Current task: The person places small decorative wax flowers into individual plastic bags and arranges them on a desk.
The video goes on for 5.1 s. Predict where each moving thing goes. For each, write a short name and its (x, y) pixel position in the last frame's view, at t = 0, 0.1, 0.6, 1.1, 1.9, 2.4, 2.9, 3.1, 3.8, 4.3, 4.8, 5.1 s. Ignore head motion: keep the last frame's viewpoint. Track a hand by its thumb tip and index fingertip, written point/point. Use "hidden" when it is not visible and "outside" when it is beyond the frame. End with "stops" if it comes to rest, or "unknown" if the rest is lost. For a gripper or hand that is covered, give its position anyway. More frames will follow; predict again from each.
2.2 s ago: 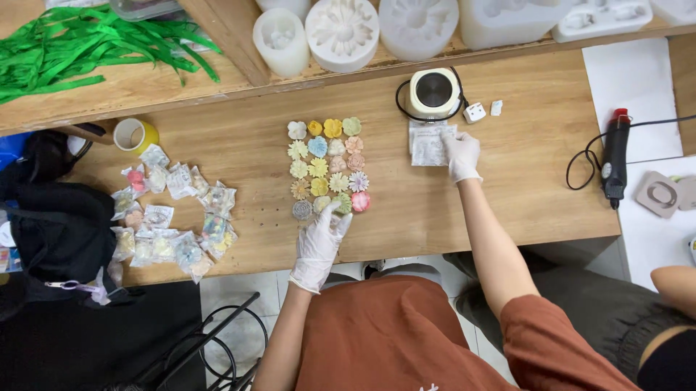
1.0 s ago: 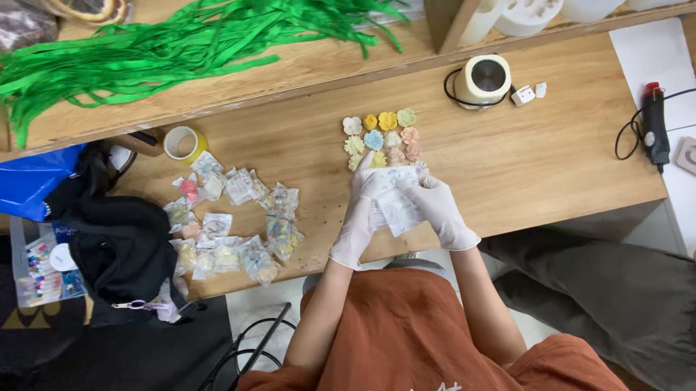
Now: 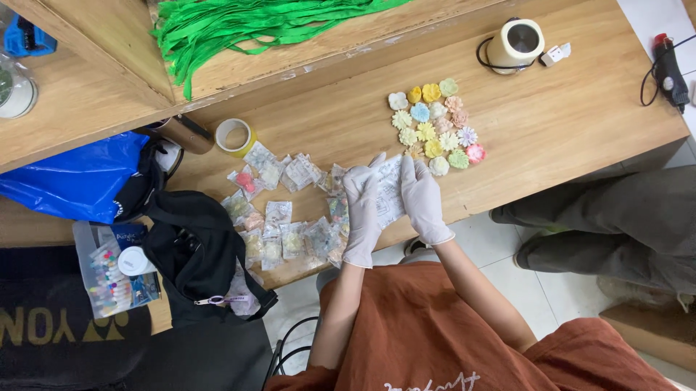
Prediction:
stack of printed plastic bags: (387, 191) (387, 191) (384, 188) (387, 192) (413, 181) (414, 162) (432, 150) (429, 147) (419, 136) (449, 138) (480, 137) (488, 155)
left hand: (374, 178)/(369, 170) (375, 176)/(369, 170) (371, 169)/(367, 163) (381, 177)/(373, 169) (404, 168)/(392, 141) (431, 144)/(412, 119) (448, 128)/(432, 115) (433, 125)/(418, 117) (420, 130)/(402, 110) (453, 131)/(417, 106) outside outside
right hand: (405, 159)/(403, 166) (404, 157)/(401, 162) (396, 157)/(392, 143) (400, 158)/(399, 171) (440, 146)/(429, 160) (416, 138)/(405, 140) (432, 120)/(419, 125) (431, 112)/(418, 118) (453, 165)/(436, 144) (466, 151)/(461, 138) (492, 146)/(488, 133) (502, 162)/(498, 151)

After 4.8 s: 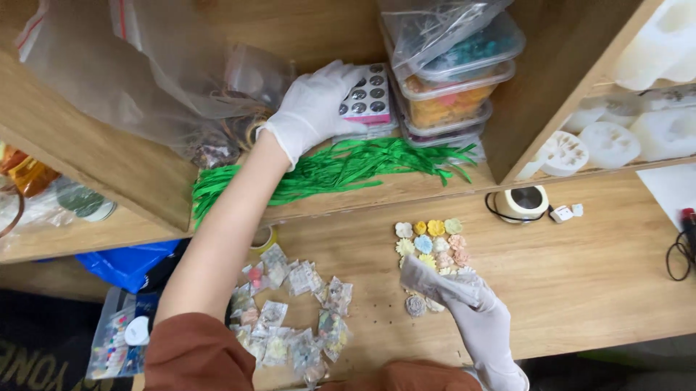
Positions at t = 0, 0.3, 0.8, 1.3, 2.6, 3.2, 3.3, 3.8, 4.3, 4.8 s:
stack of printed plastic bags: (437, 285) (452, 300) (425, 281) (420, 290) (366, 217) (343, 100) (343, 103) (356, 105) stops
pink boxes with round metal pieces: (363, 93) (362, 94) (359, 93) (357, 89) (370, 75) (319, 31) (326, 37) (341, 42) (346, 54) (351, 71)
left hand: (361, 129)/(363, 65) (366, 127)/(364, 72) (353, 129)/(366, 70) (354, 117)/(370, 58) (365, 99)/(363, 55) (313, 55)/(304, 18) (323, 60)/(313, 25) (338, 73)/(325, 18) (343, 82)/(331, 30) (339, 95)/(364, 73)
right hand: (447, 296)/(445, 283) (463, 311)/(462, 298) (435, 293)/(434, 278) (428, 297)/(425, 286) (388, 249)/(365, 218) (354, 114)/(334, 92) (349, 110)/(335, 92) (367, 106)/(360, 96) (358, 120)/(353, 112) (339, 131)/(350, 129)

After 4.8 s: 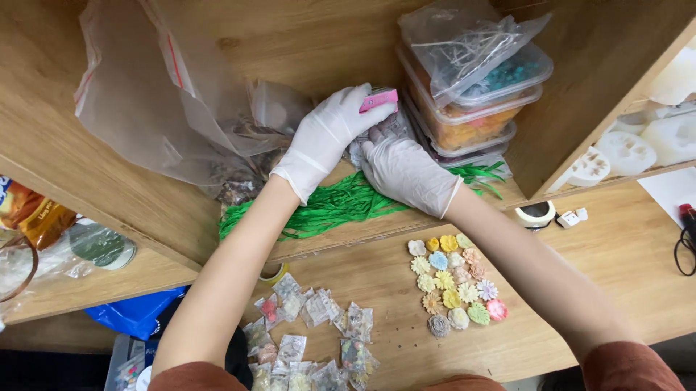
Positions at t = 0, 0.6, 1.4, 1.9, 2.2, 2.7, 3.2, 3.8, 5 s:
stack of printed plastic bags: (378, 136) (375, 149) (383, 150) (383, 150) hidden hidden hidden hidden hidden
pink boxes with round metal pieces: (375, 100) (385, 115) (376, 120) (321, 156) hidden hidden hidden hidden hidden
small printed plastic bag: (291, 305) (291, 305) (291, 305) (291, 305) (291, 305) (291, 305) (291, 305) (294, 280) (439, 317)
left hand: (364, 123)/(389, 101) (368, 130)/(388, 106) (371, 150)/(383, 105) (255, 332)/(208, 296) outside outside outside (293, 299)/(293, 281) (444, 334)/(431, 302)
right hand: (365, 158)/(375, 154) (363, 162)/(374, 155) (489, 243)/(473, 210) outside/(330, 342) outside (328, 310)/(318, 292) (414, 304)/(404, 271) (538, 360)/(530, 345) (450, 328)/(442, 325)

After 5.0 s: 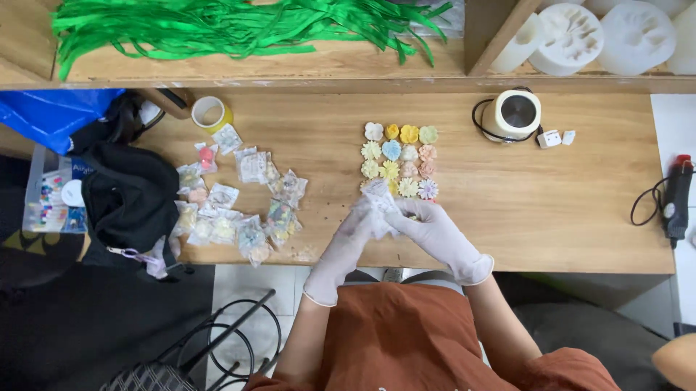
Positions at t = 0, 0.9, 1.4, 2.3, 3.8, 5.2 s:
small printed plastic bag: (380, 206) (326, 201) (275, 192) (280, 185) (298, 178) (246, 201)
white wax flower: hidden hidden hidden hidden (298, 174) (353, 180)
left hand: (380, 224)/(382, 195) (334, 206)/(334, 188) (307, 194)/(312, 180) (278, 176)/(285, 169) (294, 180)/(290, 164) (231, 205)/(234, 197)
right hand: (389, 221)/(383, 217) (352, 208)/(348, 187) (303, 207)/(309, 179) (298, 200)/(296, 179) (363, 188)/(345, 191) (356, 191)/(348, 179)

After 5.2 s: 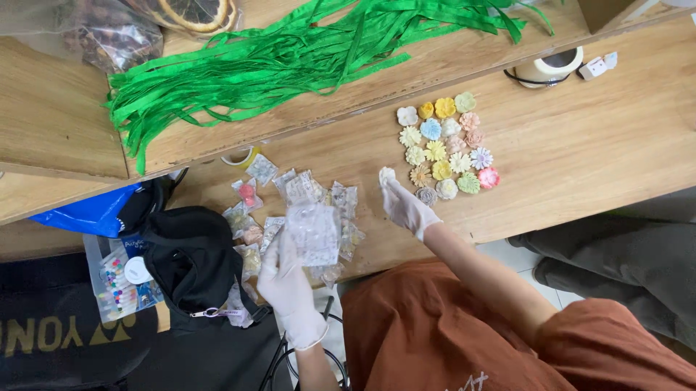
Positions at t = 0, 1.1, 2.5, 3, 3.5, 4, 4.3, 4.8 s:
small printed plastic bag: (312, 234) (313, 250) (443, 189) (439, 204) (447, 182) (466, 211) (491, 235) (480, 226)
white wax flower: (387, 175) (380, 127) stops
left hand: (291, 241)/(289, 232) (288, 255)/(291, 247) (420, 183)/(428, 189) (406, 206)/(413, 201) (449, 200)/(439, 192) (457, 202)/(447, 197) (465, 206)/(464, 202) (443, 218)/(444, 214)
right hand: (393, 185)/(382, 175) (359, 135)/(348, 141) (469, 157)/(460, 161) (466, 169)/(459, 173) (483, 162)/(477, 174) (482, 188)/(486, 196) (503, 210)/(502, 209) (513, 196)/(508, 203)

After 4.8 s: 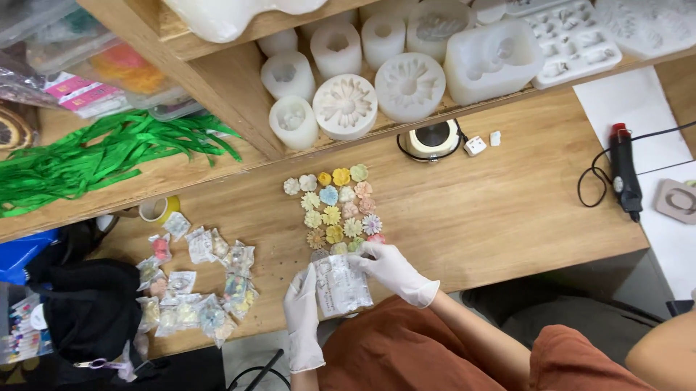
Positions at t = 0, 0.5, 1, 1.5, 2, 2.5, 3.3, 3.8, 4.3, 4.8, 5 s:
small printed plastic bag: (341, 285) (336, 291) (357, 276) (421, 175) (421, 179) (422, 169) stops
small printed bag with a pale flower: (149, 270) (149, 270) (149, 270) (149, 270) (149, 270) (149, 270) (149, 270) (149, 270) (157, 244) (199, 241) (223, 239)
left hand: (310, 273)/(314, 270) (309, 272)/(307, 269) (324, 258)/(320, 257) (281, 290)/(285, 289) (279, 287)/(283, 285) (274, 297)/(278, 295) (244, 310)/(248, 312) (197, 295)/(198, 295) (175, 243)/(162, 234) (172, 262)/(166, 253) (216, 249)/(225, 231)
right hand: (351, 260)/(354, 265) (345, 271)/(351, 272) (358, 251)/(362, 256) (434, 171)/(439, 181) (433, 168)/(448, 172) (402, 192)/(409, 167) (397, 206)/(402, 193) (290, 208)/(282, 202) (278, 230)/(271, 224) (314, 240)/(313, 229) (296, 236)/(295, 226)

